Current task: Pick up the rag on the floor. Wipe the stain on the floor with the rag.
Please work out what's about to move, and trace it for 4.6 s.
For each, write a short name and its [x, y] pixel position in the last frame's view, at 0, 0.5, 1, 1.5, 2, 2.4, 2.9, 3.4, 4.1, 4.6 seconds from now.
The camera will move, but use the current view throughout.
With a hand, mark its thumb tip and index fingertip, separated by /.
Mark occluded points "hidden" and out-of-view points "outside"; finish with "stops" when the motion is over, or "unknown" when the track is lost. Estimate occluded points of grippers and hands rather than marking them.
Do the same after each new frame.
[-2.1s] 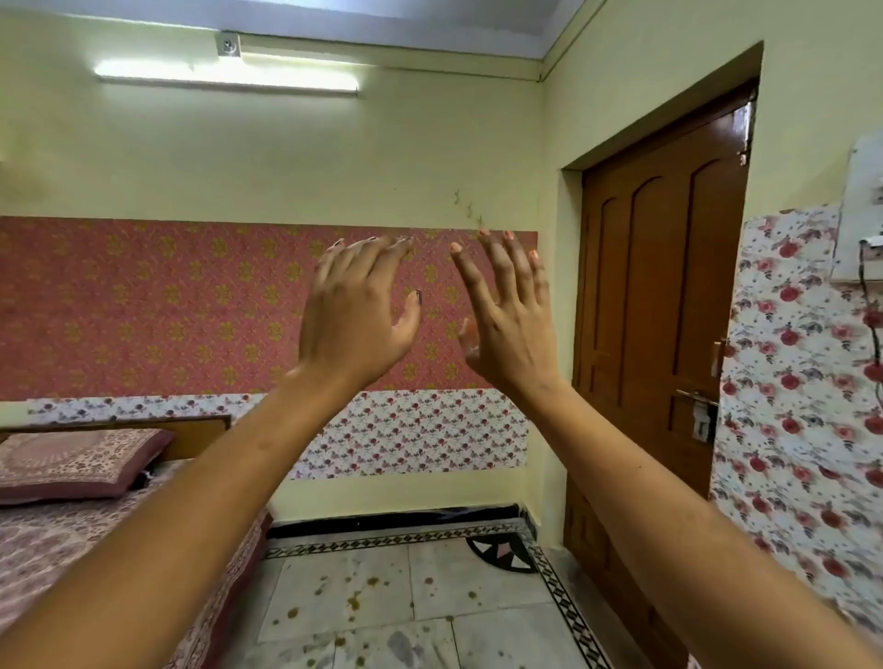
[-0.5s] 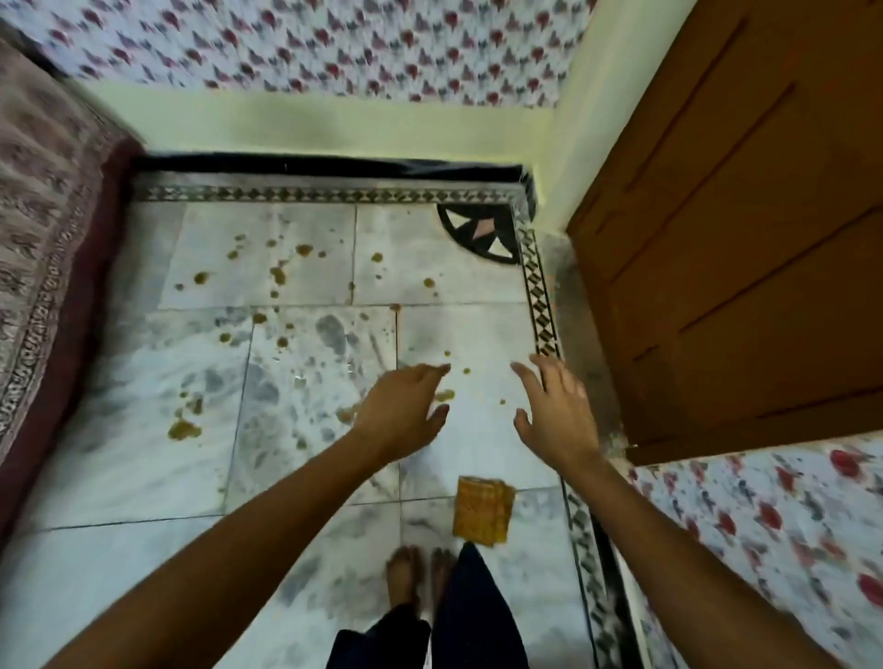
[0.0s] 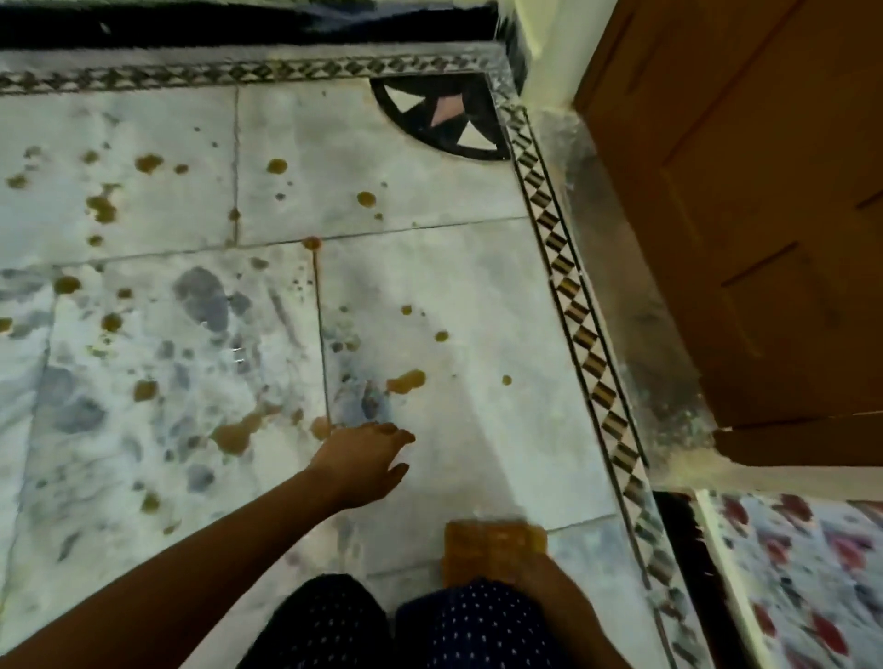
orange-yellow rag: [499, 558] [491, 453] [493, 410] [484, 390] [499, 367] [442, 322] [426, 286] [432, 269] [427, 295] [396, 267]
left hand: [411, 454]/[416, 422] [428, 430]/[445, 407] [457, 387]/[466, 359] [434, 346]/[430, 327] [444, 355]/[420, 345] [426, 352]/[400, 341] [406, 344]/[384, 333] [393, 347]/[380, 336] [381, 333]/[360, 335] [368, 332]/[348, 334]

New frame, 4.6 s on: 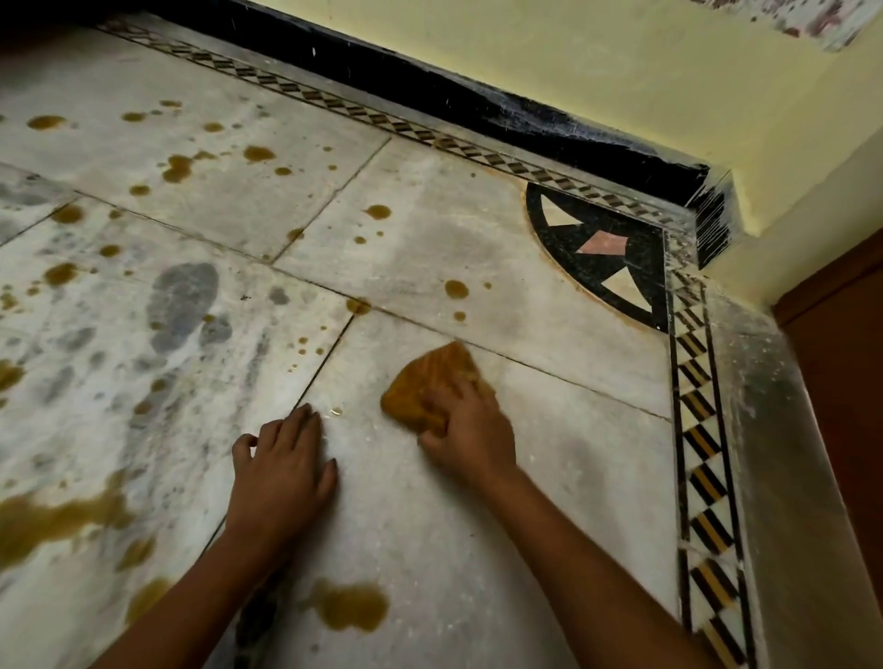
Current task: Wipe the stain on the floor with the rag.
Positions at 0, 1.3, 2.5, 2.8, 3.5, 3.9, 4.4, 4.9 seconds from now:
orange-yellow rag: [433, 386] [451, 516] [482, 550] [306, 615] [272, 520] [240, 495] [198, 508] [195, 506]
left hand: [331, 466]/[306, 448] [276, 456]/[266, 412] outside/[159, 664] outside/[109, 660] outside/[28, 660] outside/[22, 658] outside/[15, 666] outside
right hand: [422, 424]/[426, 379] [452, 584]/[433, 526] [476, 607]/[466, 545] outside/[298, 631] [277, 596]/[270, 534] [223, 545]/[246, 483] [178, 558]/[199, 494] [164, 559]/[195, 496]

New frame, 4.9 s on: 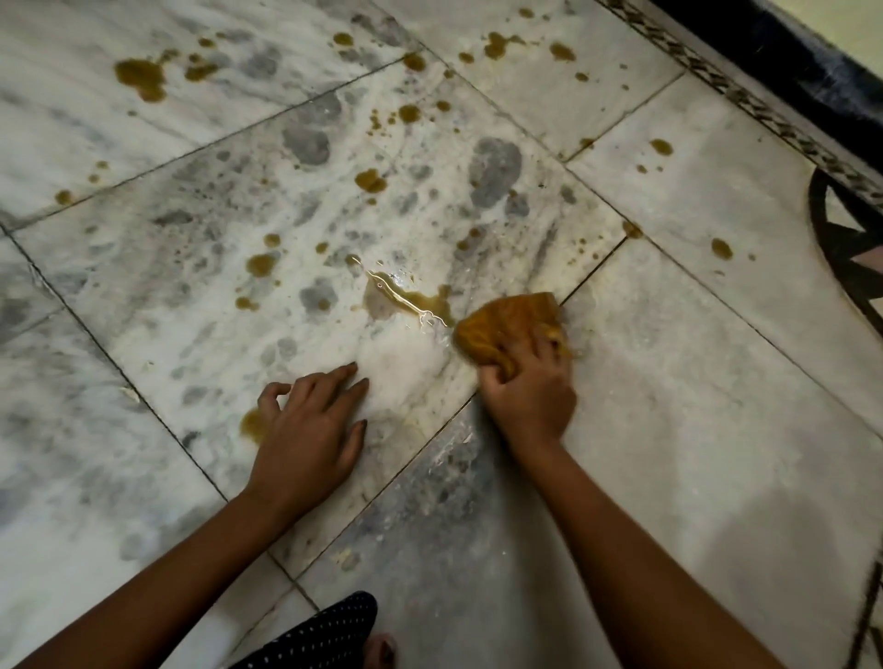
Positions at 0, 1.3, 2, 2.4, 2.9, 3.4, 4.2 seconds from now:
orange-yellow rag: [510, 334] [272, 432] [443, 424] [331, 362] [369, 307] [442, 301] [434, 385]
left hand: [359, 423]/[356, 395] [160, 435]/[171, 399] [234, 396]/[249, 367] [221, 378]/[229, 347] [222, 373]/[226, 341] [245, 379]/[244, 346] [343, 324]/[352, 303]
right hand: [490, 361]/[500, 328] [279, 497]/[264, 451] [444, 493]/[428, 449] [304, 415]/[301, 361] [316, 335]/[346, 274] [391, 317]/[426, 263] [400, 443]/[409, 368]

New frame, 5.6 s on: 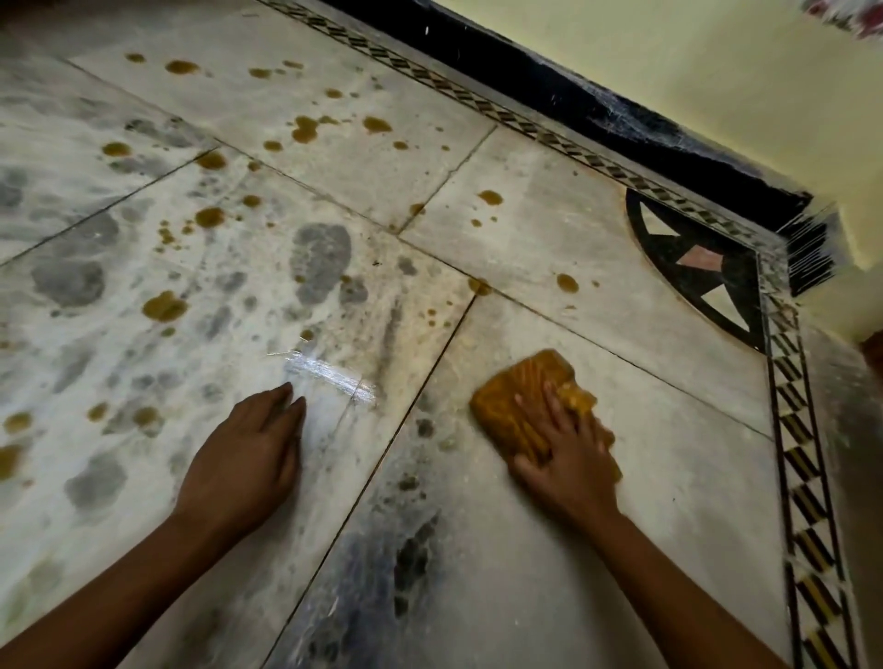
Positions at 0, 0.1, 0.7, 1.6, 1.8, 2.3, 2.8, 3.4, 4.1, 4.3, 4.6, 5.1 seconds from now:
orange-yellow rag: [538, 411] [511, 373] [514, 343] [402, 355] [515, 378] [432, 427] [392, 327] [406, 291] [352, 353] [450, 439] [522, 333] [430, 434]
left hand: [293, 435]/[289, 413] [292, 438]/[288, 416] [292, 432]/[287, 409] [280, 424]/[269, 402] [282, 419]/[273, 396] [279, 431]/[270, 406] [269, 442]/[251, 427] [261, 458]/[239, 412] [261, 444]/[247, 399] [254, 445]/[242, 400] [258, 444]/[245, 400] [183, 504]/[180, 440]
right hand: [511, 453]/[524, 384] [468, 389]/[494, 335] [470, 357]/[499, 310] [375, 402]/[373, 337] [496, 424]/[496, 358] [415, 498]/[395, 420] [350, 362]/[370, 306] [380, 326]/[381, 277] [308, 393]/[325, 330] [430, 514]/[417, 432] [478, 335]/[509, 299] [413, 503]/[394, 424]

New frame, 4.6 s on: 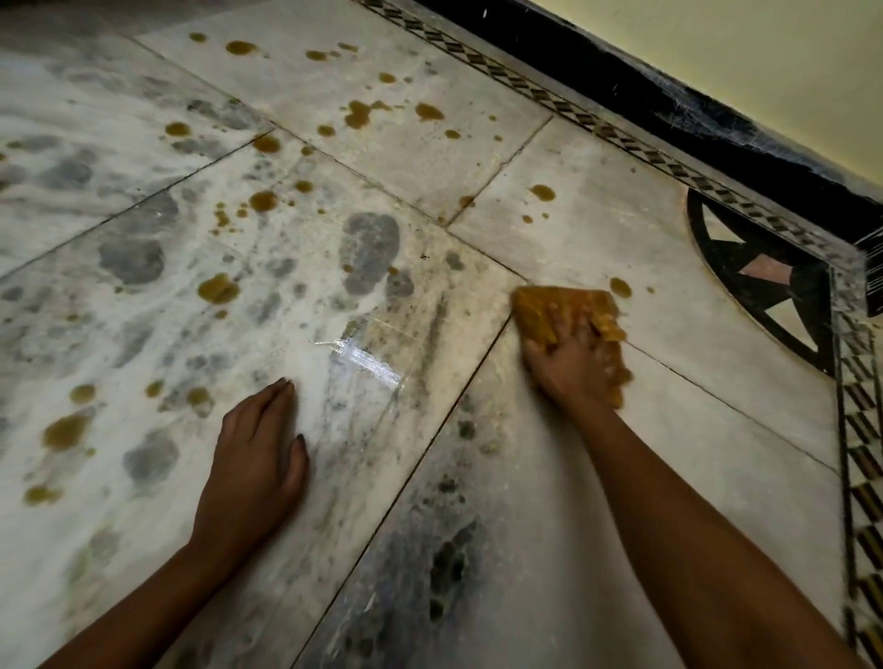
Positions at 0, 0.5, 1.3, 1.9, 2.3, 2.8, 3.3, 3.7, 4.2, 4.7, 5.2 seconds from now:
orange-yellow rag: [570, 338] [472, 437] [454, 396] [339, 493] [101, 536] [119, 374] [254, 356] [168, 550] [28, 502] [236, 316] [395, 316]
left hand: [302, 434]/[290, 387] [229, 487]/[228, 423] outside outside outside outside outside outside outside outside [65, 447]/[94, 407]
right hand: [524, 337]/[558, 301] [451, 507]/[436, 425] [400, 418]/[434, 355] [313, 576]/[316, 462] [63, 644]/[48, 543] [87, 423]/[106, 381] [228, 394]/[240, 345] [188, 630]/[130, 575] [17, 572]/[5, 512] [213, 358]/[242, 322] [371, 348]/[386, 303]

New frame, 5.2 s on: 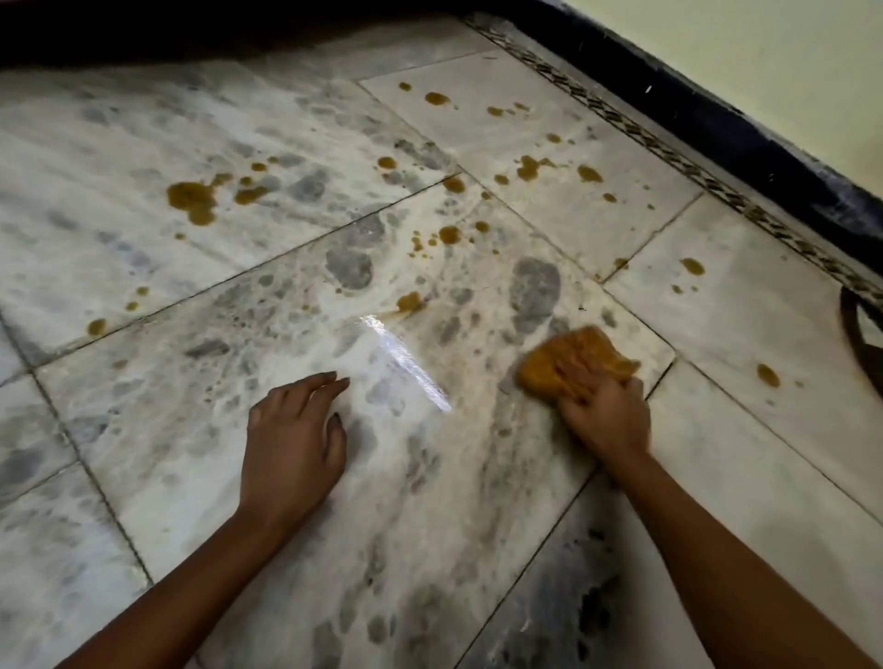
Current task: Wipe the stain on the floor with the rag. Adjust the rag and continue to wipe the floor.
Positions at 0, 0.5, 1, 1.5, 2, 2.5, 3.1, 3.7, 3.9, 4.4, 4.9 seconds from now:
orange-yellow rag: [575, 364] [635, 420] [525, 402] [552, 286] [640, 353] [419, 453] [403, 549] [370, 455] [347, 436] [225, 347] [215, 355]
left hand: [335, 417]/[342, 387] [403, 389]/[403, 364] [406, 387]/[406, 362] [406, 386]/[407, 361] [414, 387]/[412, 362] [368, 407]/[377, 380] [379, 607]/[376, 519] [326, 430]/[295, 352] [274, 371]/[308, 355] [148, 210]/[163, 225] [108, 201]/[174, 209]
right hand: [554, 389]/[562, 349] [622, 457]/[611, 403] [517, 449]/[494, 396] [522, 305]/[534, 282] [613, 369]/[613, 338] [405, 521]/[376, 468] [402, 527]/[394, 495] [349, 358]/[374, 390] [345, 275]/[360, 267] [208, 381]/[191, 228] [316, 237]/[170, 289]

